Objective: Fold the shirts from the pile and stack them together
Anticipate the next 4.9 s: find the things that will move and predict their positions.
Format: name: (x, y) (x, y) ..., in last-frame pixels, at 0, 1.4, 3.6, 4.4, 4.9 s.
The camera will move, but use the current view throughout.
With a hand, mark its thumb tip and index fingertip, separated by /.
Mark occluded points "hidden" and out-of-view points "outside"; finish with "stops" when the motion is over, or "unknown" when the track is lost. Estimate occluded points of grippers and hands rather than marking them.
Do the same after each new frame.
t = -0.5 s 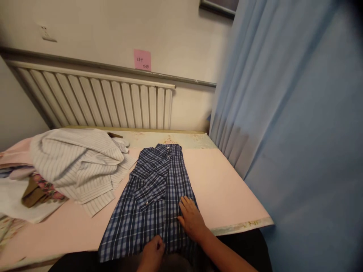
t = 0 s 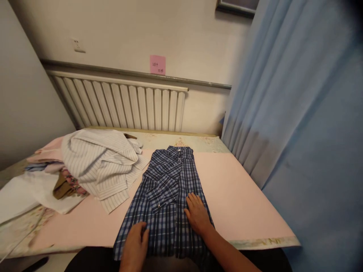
blue plaid shirt: (167, 198) (179, 195) (181, 180) stops
left hand: (146, 229)/(147, 226) (178, 213)/(181, 210) unknown
right hand: (187, 207)/(186, 197) (189, 208)/(186, 198) (170, 148)/(170, 147) (165, 149)/(167, 148) (183, 153)/(182, 149)

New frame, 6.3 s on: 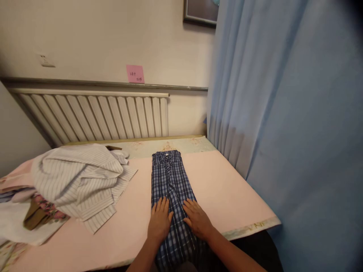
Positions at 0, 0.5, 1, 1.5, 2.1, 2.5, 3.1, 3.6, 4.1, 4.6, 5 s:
right hand: (185, 219)/(182, 206) (187, 223)/(183, 210) (188, 225)/(184, 213) (190, 224)/(185, 213) (199, 219)/(192, 211) (200, 213)/(193, 212) stops

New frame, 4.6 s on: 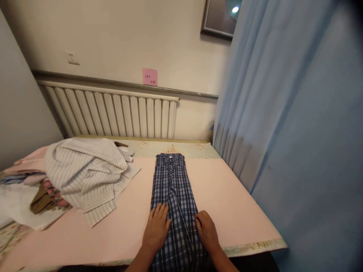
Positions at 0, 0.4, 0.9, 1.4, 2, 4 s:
right hand: (199, 218)/(195, 220) (199, 219)/(195, 220) (199, 218)/(195, 220) (199, 219)/(195, 220) (199, 219)/(195, 220) (213, 228)/(211, 224)

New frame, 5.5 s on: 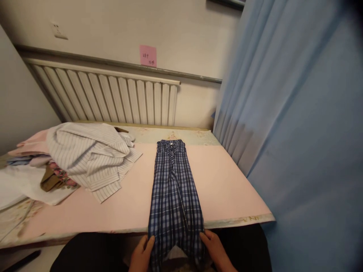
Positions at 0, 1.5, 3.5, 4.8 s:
blue plaid shirt: (175, 193) (174, 194) (174, 193) (171, 181)
left hand: (155, 235)/(155, 238) (153, 240)/(154, 243) (152, 220)/(159, 213) (166, 194)/(163, 183)
right hand: (199, 232)/(198, 240) (202, 232)/(200, 240) (207, 221)/(197, 215) (180, 194)/(180, 184)

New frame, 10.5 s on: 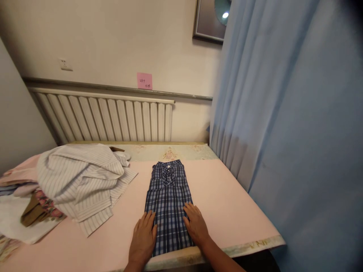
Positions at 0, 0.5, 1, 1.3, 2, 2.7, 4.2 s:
left hand: (154, 225)/(155, 213) (151, 222)/(152, 212) (171, 213)/(171, 202) (164, 206)/(162, 197) (162, 205)/(160, 196) (159, 213)/(157, 202) (145, 254)/(155, 239)
right hand: (187, 218)/(183, 208) (187, 218)/(183, 208) (187, 218)/(183, 208) (187, 218)/(182, 208) (169, 205)/(170, 194) (180, 213)/(181, 200) (202, 248)/(190, 231)

